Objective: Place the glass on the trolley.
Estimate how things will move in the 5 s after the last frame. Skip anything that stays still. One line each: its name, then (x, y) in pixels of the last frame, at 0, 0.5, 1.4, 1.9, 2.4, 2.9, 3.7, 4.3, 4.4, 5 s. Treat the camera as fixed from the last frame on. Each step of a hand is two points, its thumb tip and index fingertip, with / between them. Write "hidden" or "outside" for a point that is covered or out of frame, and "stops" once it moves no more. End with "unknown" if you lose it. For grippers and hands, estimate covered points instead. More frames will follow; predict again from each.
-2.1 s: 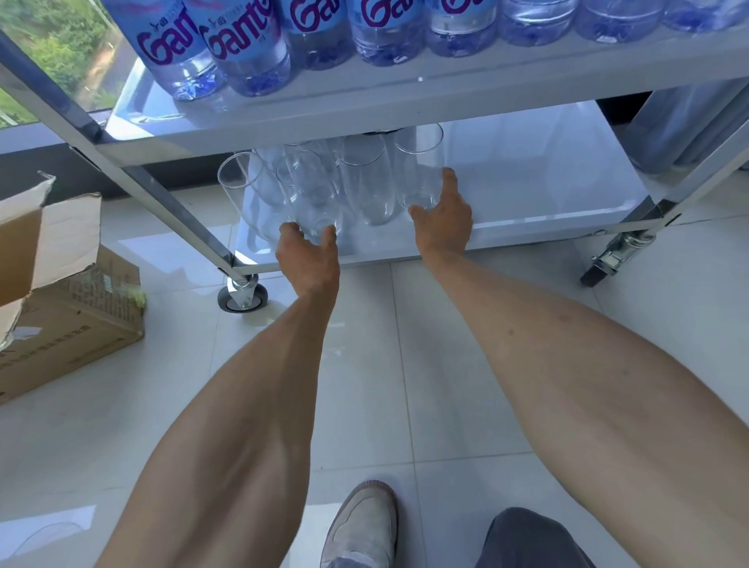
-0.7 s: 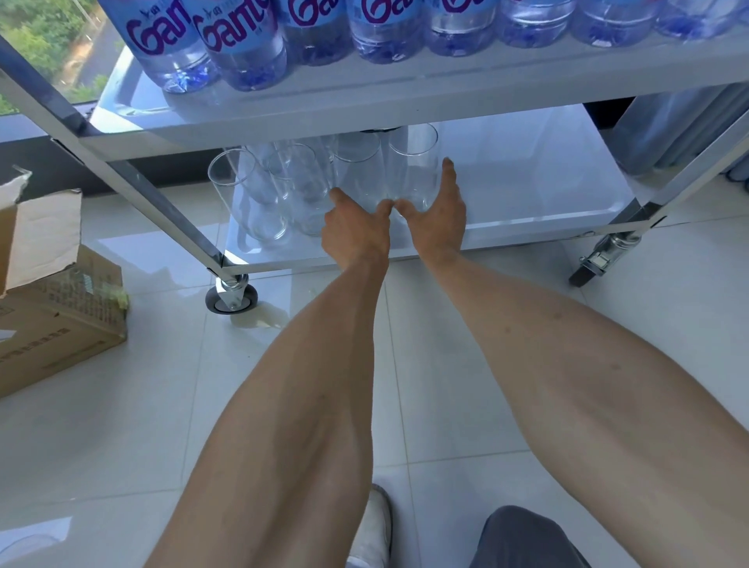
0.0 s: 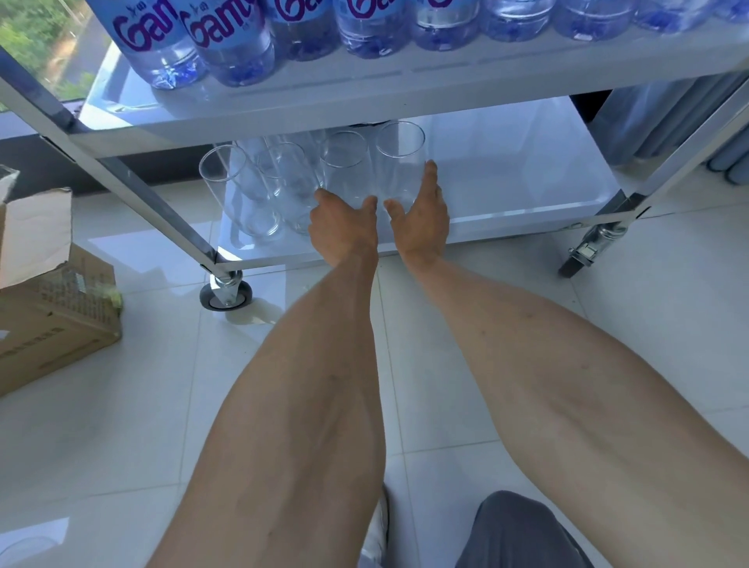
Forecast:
clear drinking glass: (400, 165) (396, 184) stops
clear drinking glass: (348, 169) (347, 192) stops
clear drinking glass: hidden hidden outside outside outside outside outside outside outside (371, 356)
left hand: (371, 197)/(328, 201) (344, 232)/(325, 240) outside outside outside outside outside outside outside (105, 380)/(134, 368)
right hand: (390, 200)/(433, 163) (408, 232)/(435, 196) outside outside outside outside outside outside outside (263, 463)/(475, 401)

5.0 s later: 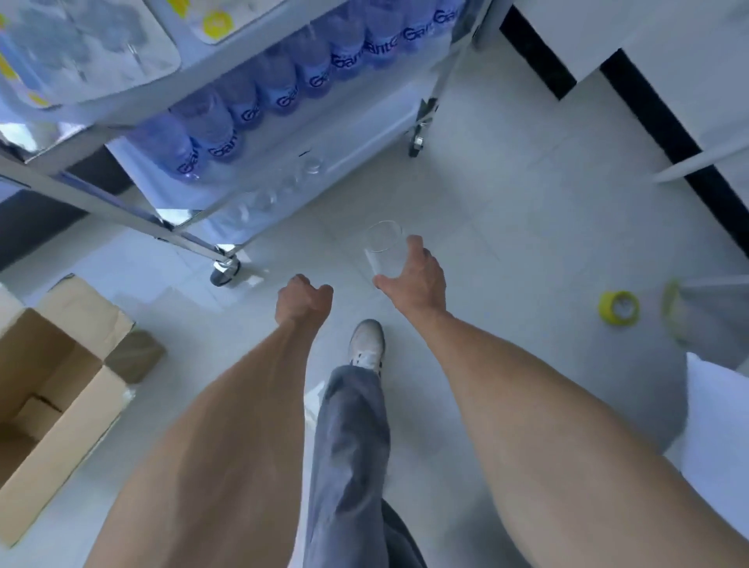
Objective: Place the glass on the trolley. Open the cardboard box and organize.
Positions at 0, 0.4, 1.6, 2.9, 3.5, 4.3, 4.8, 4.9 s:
clear drinking glass: (385, 249) (403, 171) (356, 138) (341, 138) (341, 138) hidden hidden hidden
left hand: (318, 294)/(307, 295) (336, 232)/(328, 237) (307, 189)/(284, 193) (308, 182)/(298, 199) (309, 247)/(301, 253) (147, 371)/(138, 379) outside outside
right hand: (378, 279)/(407, 247) (392, 196)/(419, 170) (350, 159)/(365, 132) (349, 164)/(353, 140) (373, 212)/(373, 198) (226, 315)/(223, 309) (23, 321)/(30, 309) outside

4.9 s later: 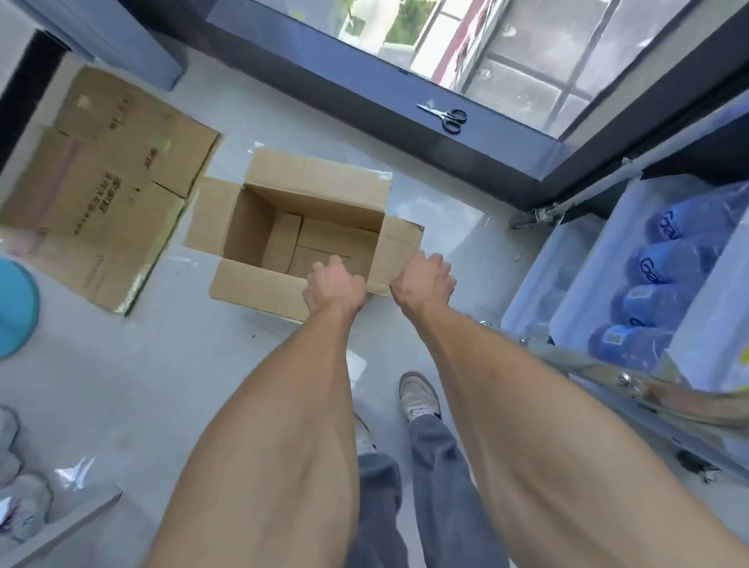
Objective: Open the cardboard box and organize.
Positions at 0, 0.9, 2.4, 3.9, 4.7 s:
brown cardboard box: (304, 238) (304, 238) (304, 238) (311, 220) (308, 208)
black-handled scissors: (446, 116) (446, 116) (270, 187) (275, 257) (344, 234)
left hand: (349, 275)/(336, 268) (351, 151)/(347, 145) (251, 194)/(257, 188) (222, 293)/(222, 296) (284, 245)/(285, 243)
right hand: (410, 277)/(416, 267) (412, 136)/(420, 133) (262, 182)/(264, 180) (277, 253)/(271, 250) (322, 235)/(333, 228)

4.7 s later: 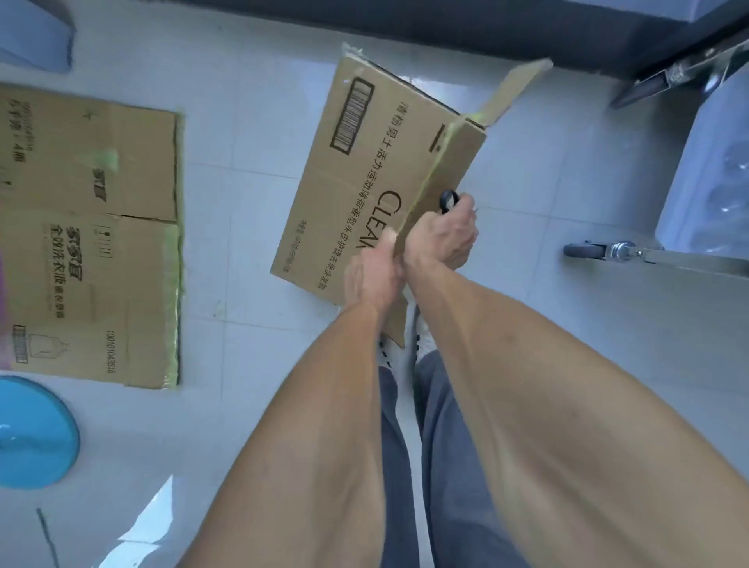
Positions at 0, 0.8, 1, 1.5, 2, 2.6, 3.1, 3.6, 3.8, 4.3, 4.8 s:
brown cardboard box: (380, 182) (433, 202) (436, 205) (369, 175) (362, 173) (360, 163) (369, 172) (369, 180) (374, 181) (380, 197) (401, 195)
black-handled scissors: (449, 203) (449, 183) (452, 169) (423, 88) (328, 134) (265, 102) (274, 124) (371, 160) (385, 161) (463, 191) (509, 210)
left hand: (389, 252)/(384, 248) (370, 203)/(349, 179) (376, 208)/(363, 199) (353, 225)/(355, 186) (294, 185)/(263, 178) (250, 152)/(247, 165) (254, 160)/(257, 173) (274, 184)/(255, 149) (351, 183)/(331, 157) (332, 205)/(323, 182) (438, 213)/(417, 206)
right hand: (446, 221)/(452, 203) (448, 202)/(455, 173) (458, 194)/(459, 167) (450, 119)/(424, 82) (336, 158)/(340, 155) (270, 119)/(269, 113) (264, 137)/(268, 135) (368, 160)/(354, 170) (383, 169)/(369, 173) (440, 198)/(428, 197) (490, 214)/(473, 212)

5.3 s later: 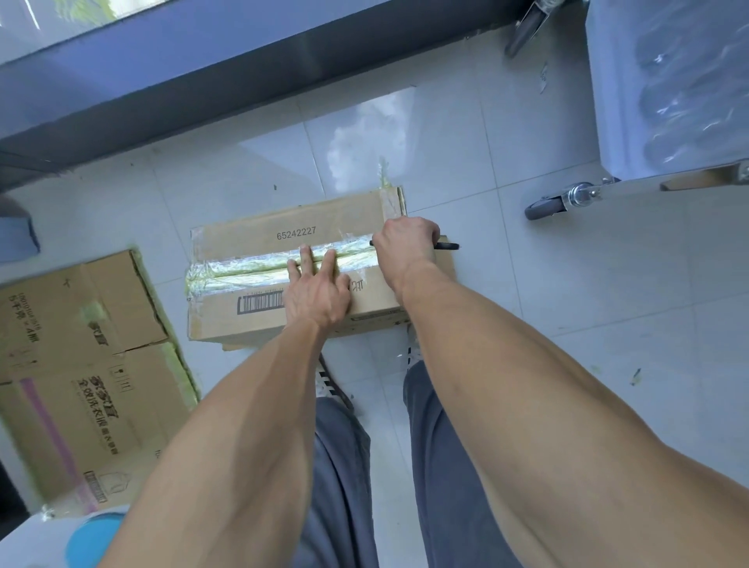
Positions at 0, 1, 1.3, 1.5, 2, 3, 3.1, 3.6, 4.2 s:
brown cardboard box: (304, 267) (287, 263) (287, 263) (287, 263) (328, 260) (323, 277) (326, 281) (350, 289) (347, 262)
black-handled scissors: (414, 245) (354, 231) (351, 237) (348, 257) (395, 233) (391, 253) (393, 258) (415, 264) (447, 292)
left hand: (340, 273)/(330, 249) (343, 266)/(348, 264) (338, 270)/(345, 275) (292, 261)/(306, 252) (333, 244)/(344, 185) (308, 247)/(318, 218) (314, 250)/(319, 220) (334, 280)/(332, 246) (353, 251)/(357, 242)
right hand: (412, 254)/(393, 252) (362, 240)/(364, 232) (358, 254)/(372, 241) (370, 260)/(374, 246) (403, 262)/(413, 245) (389, 285)/(411, 270) (394, 291)/(412, 280) (429, 290)/(422, 284) (448, 316)/(457, 309)

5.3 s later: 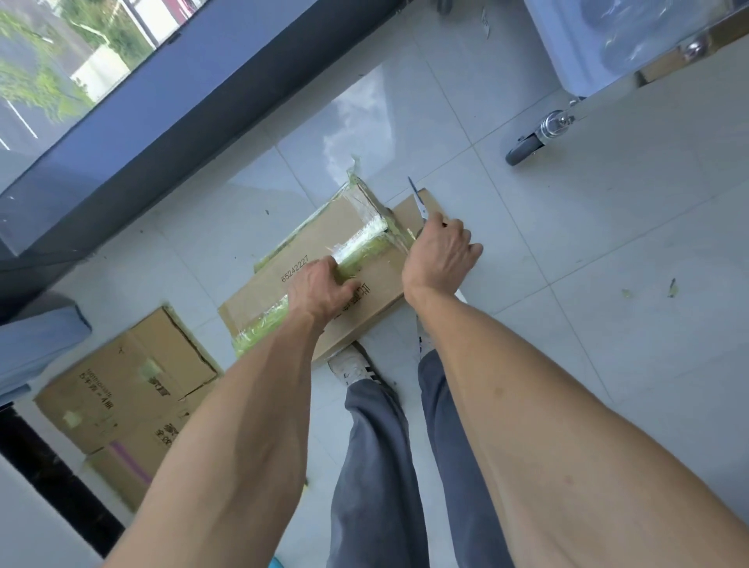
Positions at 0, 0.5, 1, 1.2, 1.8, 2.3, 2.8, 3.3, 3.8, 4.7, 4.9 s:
brown cardboard box: (328, 269) (316, 246) (296, 276) (284, 278) (292, 254) (286, 261) (282, 253) (291, 250) (284, 254) (276, 252) (254, 243)
black-handled scissors: (425, 213) (377, 196) (377, 234) (374, 254) (359, 244) (367, 246) (375, 249) (381, 242) (358, 213) (389, 175) (339, 117)
left hand: (354, 276)/(334, 278) (257, 202)/(249, 225) (264, 298)/(268, 304) (293, 284)/(276, 269) (301, 256)/(289, 212) (290, 256)/(285, 221) (230, 229)/(218, 229) (300, 227)/(279, 231) (290, 259)/(295, 262) (302, 231)/(310, 227) (259, 174)/(272, 174)
right hand: (441, 235)/(434, 225) (404, 231)/(392, 215) (404, 256)/(395, 243) (398, 276)/(391, 262) (380, 266)/(380, 244) (352, 226)/(347, 224) (377, 276)/(390, 254) (390, 261)/(392, 249) (381, 230)/(367, 206) (413, 180)/(406, 184) (372, 120)/(358, 131)

